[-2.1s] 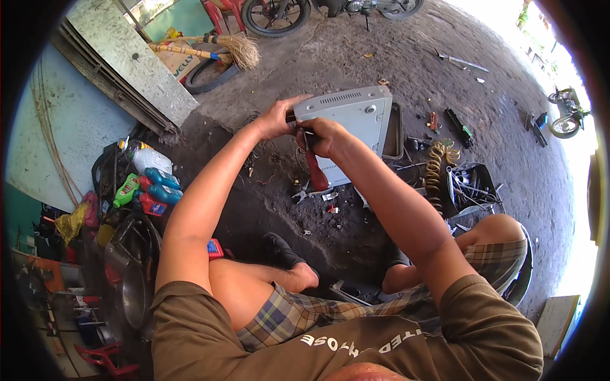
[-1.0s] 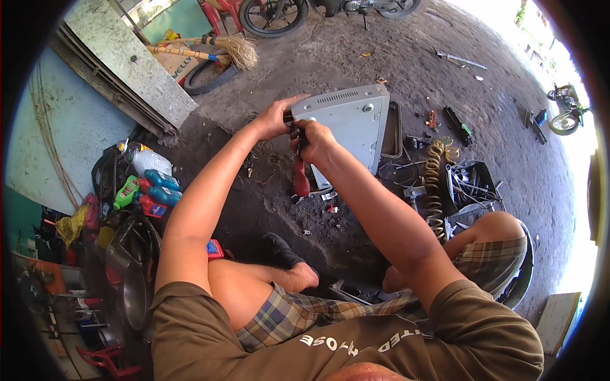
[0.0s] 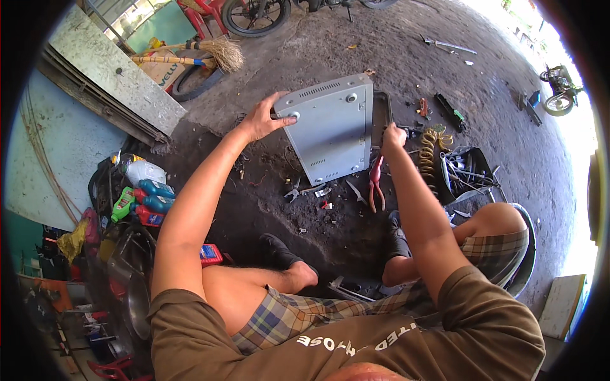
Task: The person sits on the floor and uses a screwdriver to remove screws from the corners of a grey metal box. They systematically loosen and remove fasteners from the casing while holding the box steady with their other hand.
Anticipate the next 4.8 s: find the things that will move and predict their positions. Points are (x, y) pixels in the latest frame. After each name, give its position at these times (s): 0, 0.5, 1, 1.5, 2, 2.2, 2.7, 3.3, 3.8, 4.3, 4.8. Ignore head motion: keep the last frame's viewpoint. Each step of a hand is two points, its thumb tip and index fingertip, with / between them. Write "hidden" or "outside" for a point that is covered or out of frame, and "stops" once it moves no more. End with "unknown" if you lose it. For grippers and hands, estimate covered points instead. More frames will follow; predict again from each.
red-handled screwdriver: (378, 164) (349, 205) (297, 204) (311, 188) (309, 188) stops
left hand: (296, 120)/(289, 94) (303, 107)/(286, 93) (316, 104)/(289, 93) stops
right hand: (389, 123)/(386, 133) (354, 178)/(349, 185) (292, 192)/(289, 198) (307, 185)/(308, 179) (307, 184)/(307, 179) (306, 185)/(306, 179) (306, 184)/(306, 178) (306, 183)/(302, 182) (305, 182)/(303, 177) (304, 179)/(304, 180) (311, 178)/(300, 183)

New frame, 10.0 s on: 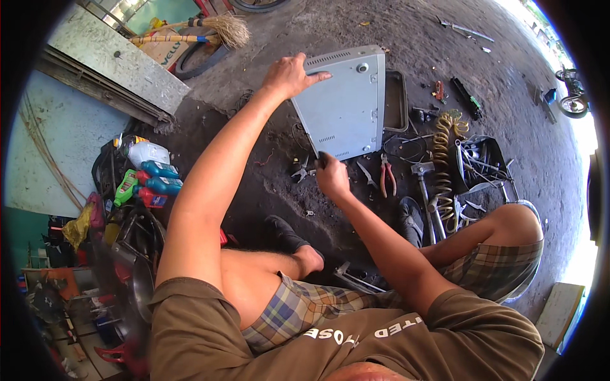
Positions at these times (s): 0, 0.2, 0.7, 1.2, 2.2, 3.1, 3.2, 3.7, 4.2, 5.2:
red-handled screwdriver: (320, 163) (320, 165) (319, 168) (323, 175) (321, 173) (331, 184) (345, 190) (390, 158) (365, 169) (376, 152)
right hand: (317, 157)/(312, 159) (324, 155)/(315, 157) (317, 155)/(315, 162) (312, 155)/(318, 158) (307, 134)/(308, 140) (327, 139)/(327, 148) (349, 146)/(347, 155) (394, 112)/(393, 124) (364, 159)/(363, 160) (376, 143)/(377, 143)

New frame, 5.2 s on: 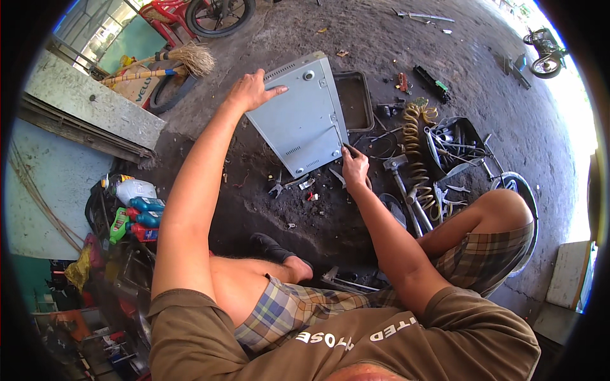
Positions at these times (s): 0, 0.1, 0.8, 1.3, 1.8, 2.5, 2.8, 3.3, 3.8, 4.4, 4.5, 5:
red-handled screwdriver: (346, 155) (346, 155) (346, 157) (347, 149) (333, 175) (310, 199) stops
right hand: (344, 148)/(346, 147) (344, 147)/(346, 146) (350, 144)/(346, 149) (347, 141)/(348, 145) (328, 170)/(331, 170) (307, 196)/(311, 194) (306, 196)/(309, 195) (307, 194)/(304, 199) (305, 194)/(307, 195) (312, 191)/(309, 192) (312, 191)/(307, 196) (307, 194)/(311, 199)

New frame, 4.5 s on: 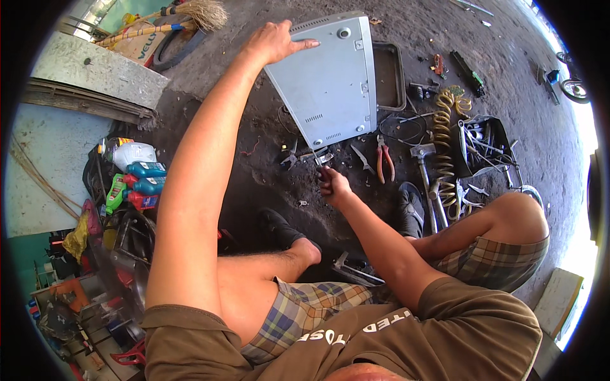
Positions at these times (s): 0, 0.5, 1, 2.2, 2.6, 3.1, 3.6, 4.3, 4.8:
right hand: (327, 165)/(321, 169) (321, 167)/(324, 173) (317, 169)/(322, 178) (312, 162)/(325, 162) (312, 161)/(322, 160) (312, 157)/(313, 164) (319, 174)/(323, 168) stops

